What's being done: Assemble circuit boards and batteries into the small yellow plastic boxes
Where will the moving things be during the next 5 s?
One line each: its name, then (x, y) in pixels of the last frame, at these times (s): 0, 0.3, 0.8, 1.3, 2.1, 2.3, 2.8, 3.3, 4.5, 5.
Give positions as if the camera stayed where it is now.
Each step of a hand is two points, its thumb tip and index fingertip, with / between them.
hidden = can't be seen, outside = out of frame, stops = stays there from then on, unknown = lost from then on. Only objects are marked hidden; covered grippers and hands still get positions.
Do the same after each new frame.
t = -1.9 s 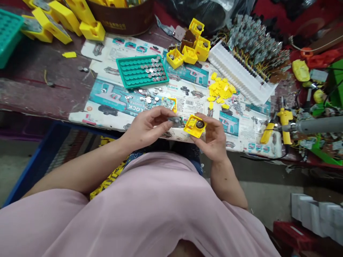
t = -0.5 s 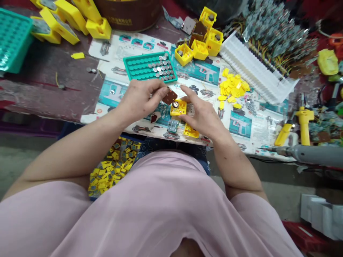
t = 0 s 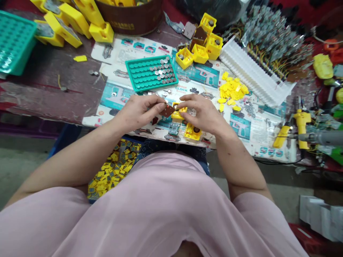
open yellow plastic box: (179, 112) (178, 111) (184, 113) (188, 116) (187, 109) stops
left hand: (165, 105)/(167, 108) (177, 119)/(179, 91) (181, 116)/(191, 81) (181, 117)/(188, 109) (189, 134)/(190, 124) (190, 134)/(190, 122) (189, 135)/(191, 122) (192, 125)/(188, 124) (189, 134)/(193, 122) (189, 134)/(194, 121)
right hand: (182, 112)/(177, 109) (182, 110)/(178, 112) (185, 109)/(182, 112) (190, 129)/(186, 130) (197, 129)/(195, 130) (197, 129)/(195, 129) (196, 126)/(194, 126) (192, 138)/(192, 121) (198, 126)/(196, 122) (198, 130)/(197, 125)

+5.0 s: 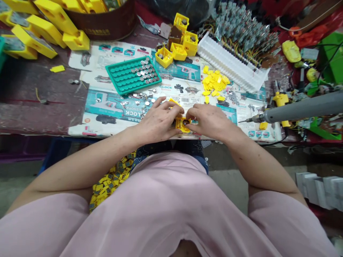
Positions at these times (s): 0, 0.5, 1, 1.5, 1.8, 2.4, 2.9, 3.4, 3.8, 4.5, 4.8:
open yellow plastic box: (184, 125) (184, 125) (183, 125) (186, 117) stops
yellow soldering gun: (281, 102) (281, 102) (281, 102) (281, 102) (289, 113) (319, 123) (325, 152) (331, 147) (286, 105) (328, 139) (290, 164)
small round black speaker: (186, 122) (187, 120) (192, 118) (196, 117) stops
small round black speaker: hidden hidden hidden hidden hidden hidden hidden hidden hidden (282, 133) (250, 154)
left hand: (179, 129)/(183, 115) (180, 129)/(185, 114) (171, 126)/(170, 116) (167, 121)/(169, 114) (170, 118)/(192, 103) (250, 152)/(247, 152) (319, 153)/(318, 155) (318, 154)/(310, 149) (256, 138)/(261, 130) (262, 142)/(264, 141) (248, 152)/(249, 151)
right hand: (187, 123)/(186, 119) (192, 121)/(189, 124) (179, 129)/(181, 123) (222, 138)/(220, 137) (291, 123)/(285, 123) (299, 141)/(297, 137) (290, 179)/(304, 179) (321, 157)/(338, 147) (278, 110)/(271, 108) (288, 139)/(306, 136) (249, 160)/(272, 161)

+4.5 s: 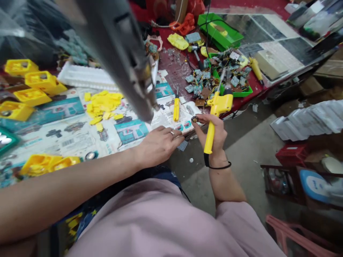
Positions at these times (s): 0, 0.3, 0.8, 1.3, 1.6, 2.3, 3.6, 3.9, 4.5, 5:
open yellow plastic box: (65, 163) (65, 163) (65, 163) (65, 163) (65, 163) (65, 163) (65, 163) (65, 163) (63, 177) (83, 185)
open yellow plastic box: (39, 165) (39, 165) (39, 165) (39, 165) (39, 165) (39, 165) (39, 165) (39, 165) (39, 165) (28, 168)
small green circuit board: (21, 188) (21, 188) (21, 188) (21, 188) (21, 188) (21, 188) (21, 188) (21, 188) (31, 188) (49, 187)
yellow soldering gun: (219, 109) (196, 157) (100, 153) (61, 123) (43, 132) (85, 164) hidden hidden (66, 150) (80, 160)
small round black speaker: (91, 156) (91, 156) hidden hidden hidden (86, 143) stops
small round black speaker: (195, 119) (181, 155) (113, 170) (74, 143) (89, 158) stops
left hand: (176, 140)/(183, 136) (160, 163)/(168, 158) (87, 183)/(90, 177) (50, 148)/(63, 148) (68, 147)/(74, 150) (74, 148)/(82, 154) (47, 131)/(67, 129) (21, 138)/(42, 136) (33, 168)/(47, 165) (50, 189)/(62, 172)
right hand: (194, 125)/(201, 117) (179, 164)/(180, 163) (108, 182)/(81, 185) (65, 152)/(49, 145) (58, 162)/(37, 152) (115, 169)/(97, 157) unknown

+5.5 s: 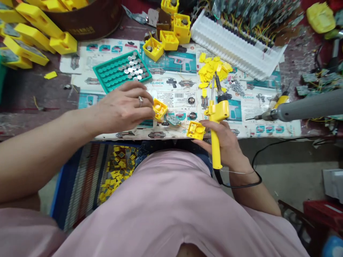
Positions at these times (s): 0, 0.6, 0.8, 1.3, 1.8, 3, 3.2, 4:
open yellow plastic box: (196, 131) (197, 133) (195, 133) (187, 126) stops
open yellow plastic box: (159, 109) (149, 103) stops
small green circuit board: (171, 119) (172, 119) (172, 119) (172, 111) hidden hidden hidden hidden
yellow soldering gun: (217, 114) (219, 116) (216, 115) (218, 108) (221, 94) (223, 134) (221, 134) (233, 133)
left hand: (151, 113)/(151, 118) (181, 125)/(179, 123) (177, 120)/(183, 117) (183, 115)/(186, 108) (188, 116)/(188, 116) (186, 112)/(185, 114) (186, 112)/(185, 113) (189, 111)/(187, 108)
right hand: (194, 140)/(201, 125) (197, 144)/(202, 128) (194, 144)/(201, 126) (187, 137)/(199, 117) (198, 114)/(207, 102) (221, 147)/(229, 145) (218, 146)/(225, 144) (222, 151)/(242, 133)

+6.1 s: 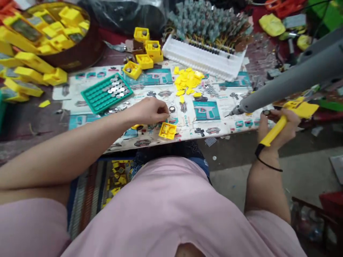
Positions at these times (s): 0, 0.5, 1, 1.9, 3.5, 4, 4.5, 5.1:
yellow soldering gun: (296, 112) (270, 120) (234, 130) (200, 128) hidden (183, 97) (181, 97) (197, 98)
left hand: (169, 116)/(167, 116) (168, 119)/(163, 118) (168, 113)/(169, 114) (171, 112)/(170, 114) (171, 113)/(174, 113) (175, 113)/(176, 113) (172, 115)/(173, 113) (163, 111)/(165, 112)

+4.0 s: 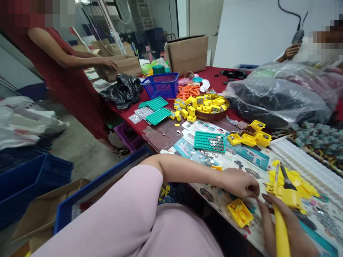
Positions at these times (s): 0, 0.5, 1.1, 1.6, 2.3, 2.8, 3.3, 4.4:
yellow soldering gun: (284, 200) (283, 199) (319, 228) (292, 253) (281, 241) (289, 249) (277, 241) outside
left hand: (256, 199)/(255, 198) (252, 198)/(252, 195) (243, 185)/(241, 185) (243, 187)/(240, 187) (243, 188)/(241, 187) stops
right hand: (259, 202)/(271, 190) (256, 196)/(267, 192) (294, 238)/(303, 221) outside (275, 250)/outside outside (270, 253)/outside outside

